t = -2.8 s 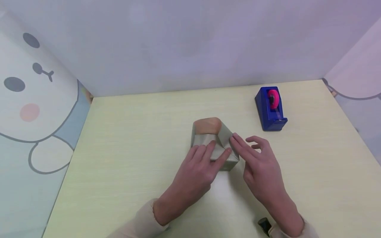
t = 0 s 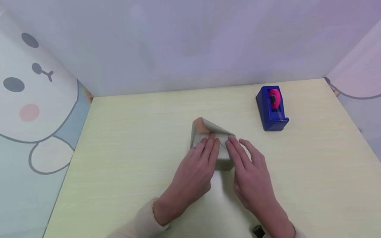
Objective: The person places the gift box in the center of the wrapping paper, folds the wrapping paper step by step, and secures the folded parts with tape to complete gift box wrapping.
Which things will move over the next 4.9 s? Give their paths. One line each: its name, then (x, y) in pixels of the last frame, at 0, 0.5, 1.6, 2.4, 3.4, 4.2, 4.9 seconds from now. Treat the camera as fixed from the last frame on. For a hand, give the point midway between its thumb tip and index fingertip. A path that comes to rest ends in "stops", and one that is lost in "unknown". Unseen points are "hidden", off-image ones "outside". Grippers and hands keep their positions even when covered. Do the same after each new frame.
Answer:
left hand: (214, 154) (216, 154) (216, 155) (217, 156) (215, 154) (210, 152) (201, 151)
right hand: (236, 155) (237, 156) (247, 157) (232, 137) (226, 137) stops

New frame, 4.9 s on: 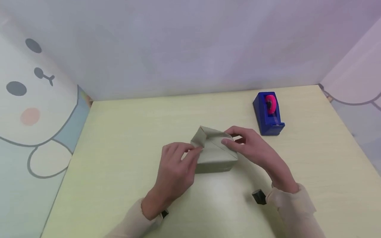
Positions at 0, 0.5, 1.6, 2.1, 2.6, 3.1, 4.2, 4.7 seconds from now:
left hand: (199, 154) (198, 160) (196, 139) (201, 141) (197, 144) (203, 158) (204, 155) (203, 148)
right hand: (224, 142) (224, 142) (224, 142) (224, 142) (226, 146) (222, 150) (222, 144) (221, 136)

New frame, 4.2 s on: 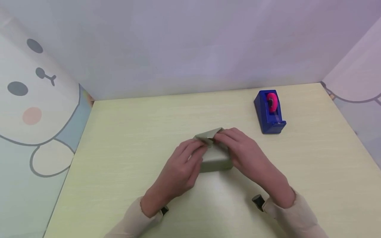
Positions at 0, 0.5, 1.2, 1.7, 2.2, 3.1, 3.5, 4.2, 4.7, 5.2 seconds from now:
left hand: (204, 154) (204, 146) (205, 149) (206, 149) (208, 149) (207, 150) (201, 154) (207, 159) (202, 149) (203, 141)
right hand: (223, 143) (222, 135) (223, 134) (221, 126) (212, 129) (216, 122) (221, 150) (222, 152) stops

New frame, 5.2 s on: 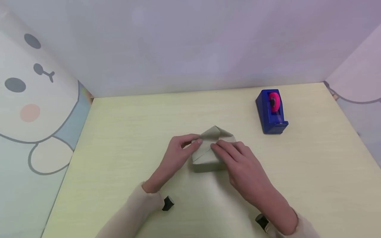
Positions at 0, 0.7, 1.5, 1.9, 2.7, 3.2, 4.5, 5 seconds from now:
left hand: (204, 141) (207, 143) (209, 142) (209, 142) (210, 141) (209, 141) (201, 148) (202, 150)
right hand: (223, 155) (223, 156) (224, 154) (231, 159) (220, 135) (218, 142) (218, 146) (226, 147)

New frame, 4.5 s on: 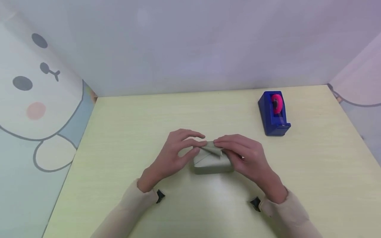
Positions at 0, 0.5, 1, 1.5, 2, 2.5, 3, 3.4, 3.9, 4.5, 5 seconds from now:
left hand: (203, 149) (204, 150) (205, 149) (204, 148) (206, 150) (212, 160) (213, 163) (215, 164) (217, 170) (217, 177) (214, 168)
right hand: (219, 147) (227, 148) (226, 145) (240, 144) (230, 155) (230, 156) (228, 157) (229, 157) (230, 158) (230, 159) (229, 163)

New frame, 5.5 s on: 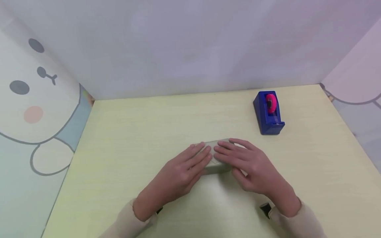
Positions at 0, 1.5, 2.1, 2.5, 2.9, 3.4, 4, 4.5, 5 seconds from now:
piece of clear tape: hidden hidden hidden hidden (281, 121) (282, 128) (281, 132) (279, 136) (260, 136)
right hand: (225, 159) (282, 117) (281, 116) (285, 118) (285, 122) (287, 131) (283, 134) (278, 138) (259, 142)

